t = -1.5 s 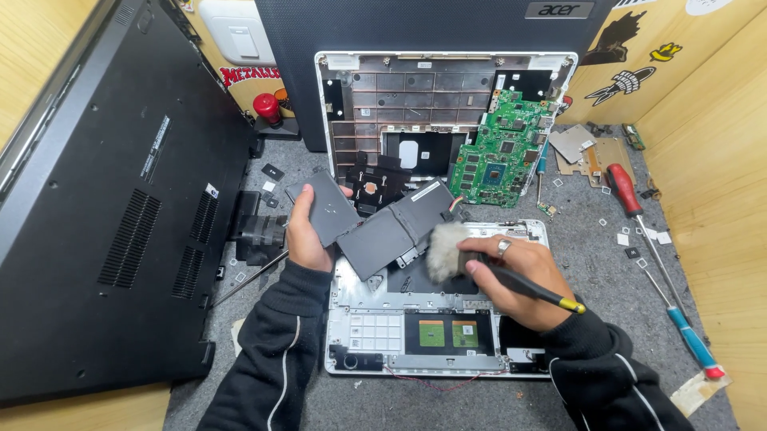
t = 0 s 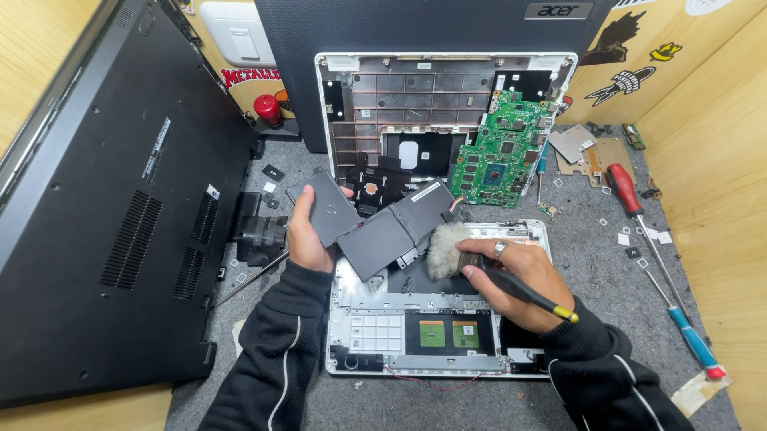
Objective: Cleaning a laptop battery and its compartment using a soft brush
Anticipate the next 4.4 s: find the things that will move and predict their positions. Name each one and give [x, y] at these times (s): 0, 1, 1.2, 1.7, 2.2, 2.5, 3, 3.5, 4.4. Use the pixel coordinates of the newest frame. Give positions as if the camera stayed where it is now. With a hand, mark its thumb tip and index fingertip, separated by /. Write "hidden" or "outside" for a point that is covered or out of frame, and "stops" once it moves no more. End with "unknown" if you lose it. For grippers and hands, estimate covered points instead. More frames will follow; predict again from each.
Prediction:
soft brush with black and yellow handle: [490, 275] [469, 307] [493, 275] [472, 303] [473, 296] [489, 277] [478, 291] [484, 283] [469, 300]
right hand: [468, 264]/[454, 243] [445, 304]/[426, 286] [469, 264]/[460, 241] [446, 300]/[429, 282] [449, 293]/[431, 272] [465, 265]/[455, 243] [452, 284]/[439, 261] [461, 272]/[445, 253] [445, 298]/[427, 274]

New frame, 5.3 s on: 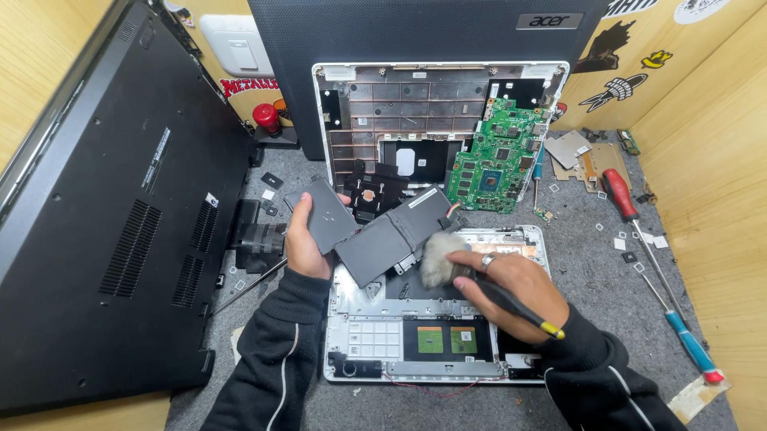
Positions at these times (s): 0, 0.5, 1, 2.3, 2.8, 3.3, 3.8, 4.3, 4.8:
soft brush with black and yellow handle: [482, 287] [468, 304] [484, 279] [499, 263] [471, 291] [470, 303] [488, 273] [482, 275] [490, 266]
right hand: [459, 279]/[449, 259] [442, 305]/[426, 279] [463, 270]/[452, 253] [485, 253]/[482, 233] [448, 290]/[434, 271] [443, 309]/[432, 305] [472, 267]/[470, 251] [465, 276]/[470, 276] [474, 265]/[479, 274]

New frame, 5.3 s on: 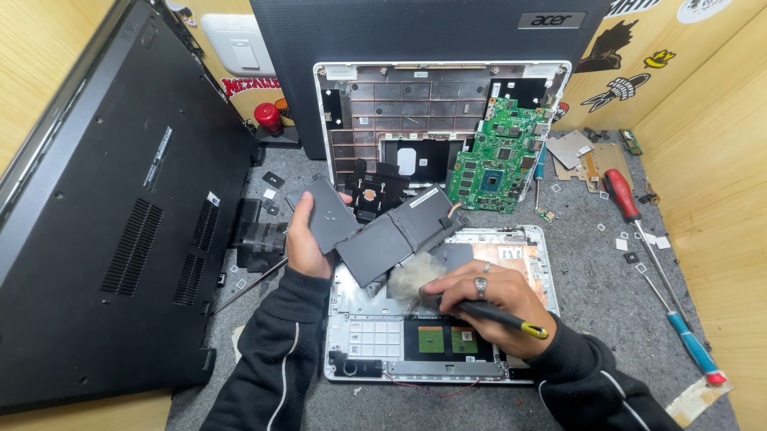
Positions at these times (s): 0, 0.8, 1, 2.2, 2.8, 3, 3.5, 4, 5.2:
black laptop battery: [378, 233] [397, 265] [399, 259] [405, 243] stops
soft brush with black and yellow handle: [459, 304] [463, 299] [478, 269] [512, 244] [511, 245] [484, 262] [494, 282] [485, 278] [481, 292]
left hand: [305, 193]/[345, 200] [340, 199]/[379, 210] [346, 206]/[380, 212] [345, 205]/[375, 196] stops
right hand: [451, 301]/[445, 313] [443, 302]/[451, 305] [464, 272]/[468, 264] [498, 241]/[497, 236] [496, 238]/[488, 234] [472, 262]/[462, 262] [469, 285]/[472, 282] [470, 285]/[479, 289] [474, 296]/[470, 300]

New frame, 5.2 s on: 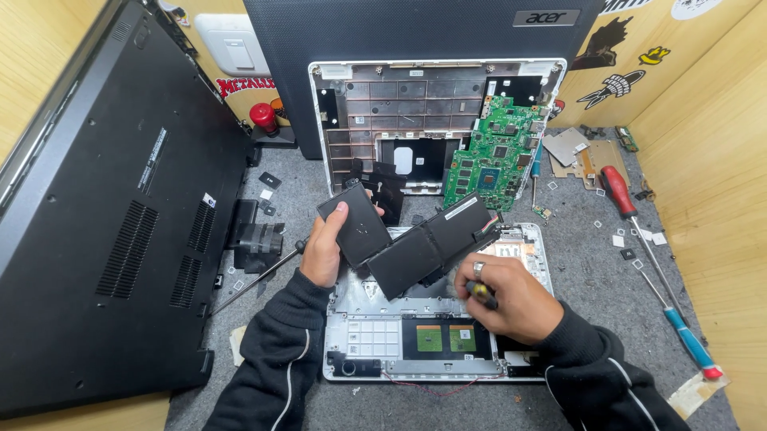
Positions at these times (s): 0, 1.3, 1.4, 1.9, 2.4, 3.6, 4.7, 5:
soft brush with black and yellow handle: [478, 290] [494, 272] [483, 287] [499, 262] [483, 280] [476, 287] [500, 264] [480, 286]
right hand: [471, 294]/[467, 298] [489, 276]/[483, 276] [477, 290]/[469, 289] [498, 270]/[492, 266] [474, 291]/[466, 293] [480, 290]/[465, 285] [493, 271]/[486, 271] [474, 289]/[464, 289]

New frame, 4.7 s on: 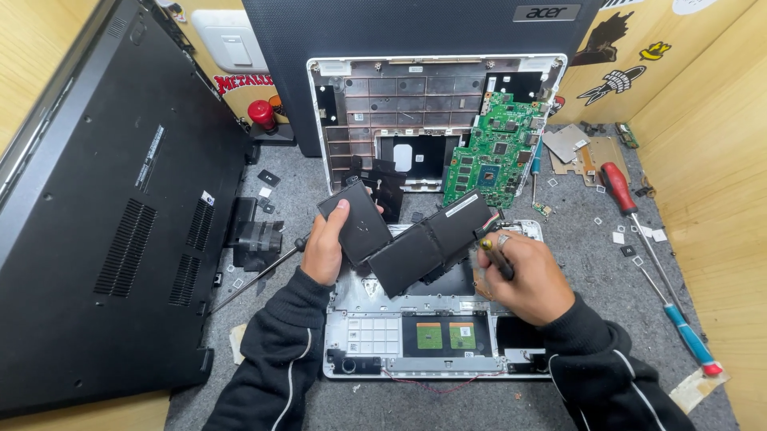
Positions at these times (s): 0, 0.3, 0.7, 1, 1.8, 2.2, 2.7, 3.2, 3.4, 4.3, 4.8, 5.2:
soft brush with black and yellow handle: [500, 261] [479, 283] [498, 258] [484, 273] [472, 289] [492, 257] [481, 276] [468, 290] [484, 274] [494, 253] [474, 283] [488, 255]
right hand: [493, 268]/[486, 268] [474, 286]/[464, 286] [493, 267]/[486, 266] [477, 279]/[468, 280] [478, 289]/[462, 290] [500, 269]/[491, 263] [482, 286]/[469, 281] [479, 294]/[465, 290] [485, 287]/[472, 281] [507, 269]/[499, 257] [483, 292]/[474, 281] [506, 268]/[497, 257]

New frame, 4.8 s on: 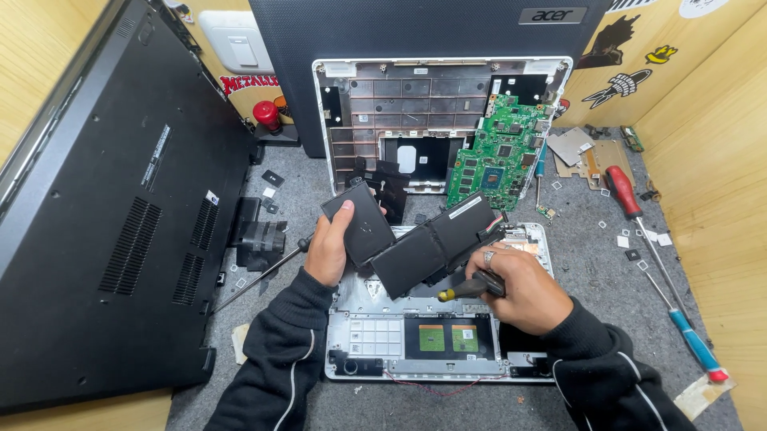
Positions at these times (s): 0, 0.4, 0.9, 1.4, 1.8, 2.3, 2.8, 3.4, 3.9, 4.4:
soft brush with black and yellow handle: [477, 285] [491, 257] [487, 265] [471, 286] [490, 255] [469, 290] [467, 284] [481, 262] [462, 299] [482, 277]
left hand: [353, 204]/[378, 194] [354, 206]/[378, 196] [355, 204]/[381, 203] [356, 202]/[382, 200] [357, 206]/[380, 202] [356, 203]/[383, 202] [357, 203]/[382, 200] [353, 205]/[377, 200] [357, 200]/[387, 207] [359, 203]/[382, 198]
right hand: [486, 295]/[477, 283] [509, 270]/[500, 259] [497, 278]/[490, 269] [483, 293]/[473, 285] [509, 274]/[502, 260] [483, 296]/[472, 289] [486, 291]/[474, 278] [502, 277]/[490, 263] [480, 297]/[466, 291] [489, 290]/[481, 279]

